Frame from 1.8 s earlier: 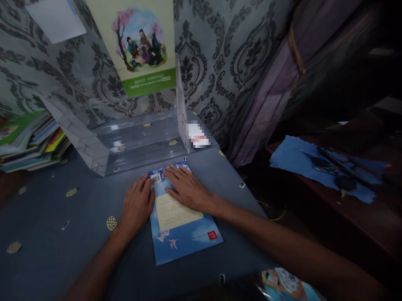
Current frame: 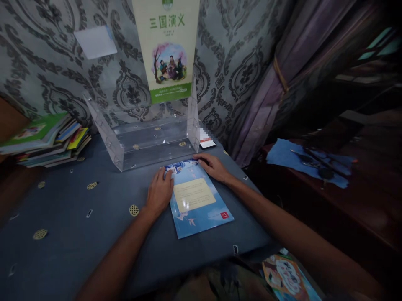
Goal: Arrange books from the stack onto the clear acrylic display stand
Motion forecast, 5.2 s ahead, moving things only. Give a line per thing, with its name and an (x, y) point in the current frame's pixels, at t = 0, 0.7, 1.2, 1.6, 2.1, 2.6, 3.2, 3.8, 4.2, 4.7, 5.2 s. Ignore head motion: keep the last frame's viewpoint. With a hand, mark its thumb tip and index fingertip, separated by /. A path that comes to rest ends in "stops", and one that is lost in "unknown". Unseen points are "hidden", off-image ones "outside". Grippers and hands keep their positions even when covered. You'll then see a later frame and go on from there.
left hand: (171, 178)/(171, 171) (246, 227)/(261, 211) (238, 206)/(265, 190) (201, 172)/(202, 164) (203, 175)/(203, 166) (228, 228)/(223, 195) (222, 213)/(218, 188) (219, 211)/(220, 191) (221, 211)/(225, 204) (208, 219)/(215, 207) (180, 229)/(186, 220)
right hand: (199, 160)/(192, 157) (199, 162)/(191, 158) (200, 160)/(192, 156) (202, 152)/(195, 149) (202, 157)/(194, 152) (202, 158)/(194, 153) (204, 155)/(196, 154) (202, 159)/(194, 156) (202, 160)/(195, 157) (201, 175)/(194, 169) (205, 190)/(197, 185)

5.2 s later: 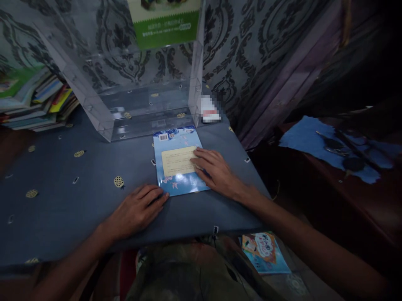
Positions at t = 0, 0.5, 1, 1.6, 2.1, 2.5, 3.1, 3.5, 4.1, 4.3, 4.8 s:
left hand: (160, 204)/(169, 196) (155, 205)/(164, 201) (157, 203)/(167, 196) (166, 150)/(168, 142) (164, 145)/(166, 136) (164, 145)/(165, 136) (176, 146)/(178, 140) (200, 158)/(203, 150) (200, 166)/(209, 165) (202, 173)/(212, 175) (199, 180)/(214, 185)
right hand: (196, 168)/(188, 162) (162, 227)/(154, 191) (186, 217)/(176, 189) (174, 157)/(167, 144) (169, 148)/(167, 135) (189, 137)/(184, 130) (194, 134)/(184, 130) stops

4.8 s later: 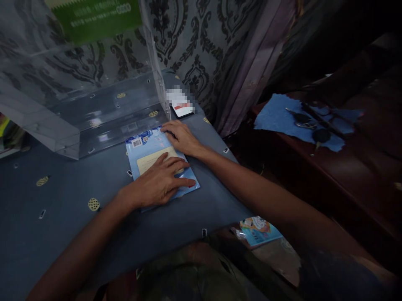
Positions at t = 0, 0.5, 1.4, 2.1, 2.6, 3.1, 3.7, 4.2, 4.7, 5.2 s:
blue illustrated fairy-tale book: (161, 167) (161, 167) (161, 167) (161, 167) (161, 167) (160, 167) (163, 162) (130, 145) (154, 172) (159, 169)
left hand: (179, 184)/(196, 185) (179, 191)/(198, 189) (143, 178)/(153, 169) (144, 178)/(153, 169) (132, 187)/(152, 174) (140, 186)/(161, 183) (135, 178)/(143, 162) (80, 149)/(109, 154) (132, 160)/(132, 158) (129, 158)/(130, 152)
right hand: (166, 134)/(158, 132) (165, 135)/(158, 133) (147, 226)/(133, 218) (161, 220)/(148, 204) (179, 197)/(168, 180) (179, 194)/(168, 179) (191, 182)/(178, 163) (165, 155)/(164, 158) (171, 173)/(183, 176) (170, 166)/(183, 170)

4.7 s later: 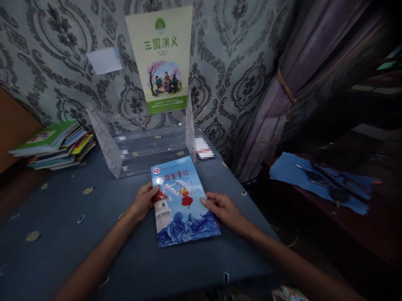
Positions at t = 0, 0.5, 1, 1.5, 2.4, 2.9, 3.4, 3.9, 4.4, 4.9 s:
left hand: (165, 185)/(163, 184) (160, 184)/(159, 179) (160, 180)/(162, 175) (159, 181)/(162, 175) (160, 180)/(163, 175) (167, 178)/(167, 175) (173, 177)/(179, 171) (188, 178)/(192, 172) (207, 235)/(209, 200) (208, 227)/(211, 202)
right hand: (197, 201)/(205, 209) (196, 196)/(205, 204) (196, 197)/(205, 202) (172, 190)/(166, 182) (187, 173)/(184, 168) (191, 171)/(185, 168) (193, 169)/(186, 167) (198, 167)/(188, 160) stops

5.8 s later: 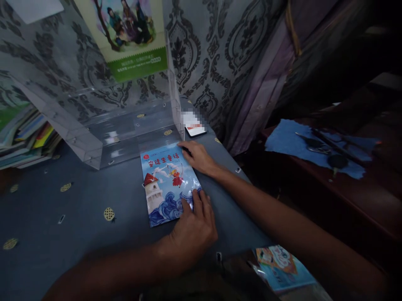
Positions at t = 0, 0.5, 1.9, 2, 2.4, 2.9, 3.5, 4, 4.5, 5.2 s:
blue illustrated fairy-tale book: (171, 181) (171, 181) (171, 181) (171, 181) (171, 181) (171, 181) (173, 182) (166, 185) (162, 193) (147, 198)
left hand: (206, 215)/(209, 199) (209, 219)/(210, 201) (165, 236)/(171, 224) (162, 230)/(170, 221) (161, 184)/(163, 180) (156, 179)/(161, 169) (156, 176)/(158, 166) (146, 168)/(144, 159) (152, 173)/(154, 164) (182, 177)/(179, 175)
right hand: (183, 152)/(175, 146) (188, 174)/(179, 167) (194, 197)/(186, 182) (194, 198)/(186, 182) (192, 192)/(184, 177) (182, 176)/(179, 161) (189, 163)/(187, 154) (178, 164)/(181, 166) (177, 171)/(182, 175) (194, 150)/(188, 150)

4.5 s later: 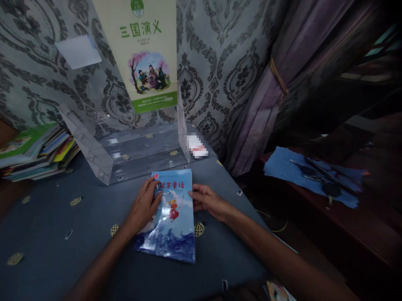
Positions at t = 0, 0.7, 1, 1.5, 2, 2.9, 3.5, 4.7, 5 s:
blue illustrated fairy-tale book: (168, 212) (155, 217) (157, 216) (157, 217) (155, 217) (158, 216) (162, 210) (160, 211) (160, 212)
left hand: (159, 191)/(161, 183) (186, 197)/(183, 195) (185, 195)/(184, 197) (189, 199)/(190, 187) (189, 203)/(191, 188) (174, 266)/(182, 224) (191, 241)/(187, 223) (190, 254)/(194, 242) (189, 262)/(195, 247)
right hand: (183, 192)/(187, 195) (199, 173)/(193, 171) (204, 172)/(196, 168) (199, 181)/(190, 177) (196, 184)/(188, 182) (188, 186)/(179, 183) (190, 213)/(179, 210) (198, 240)/(188, 238) (202, 248)/(189, 247)

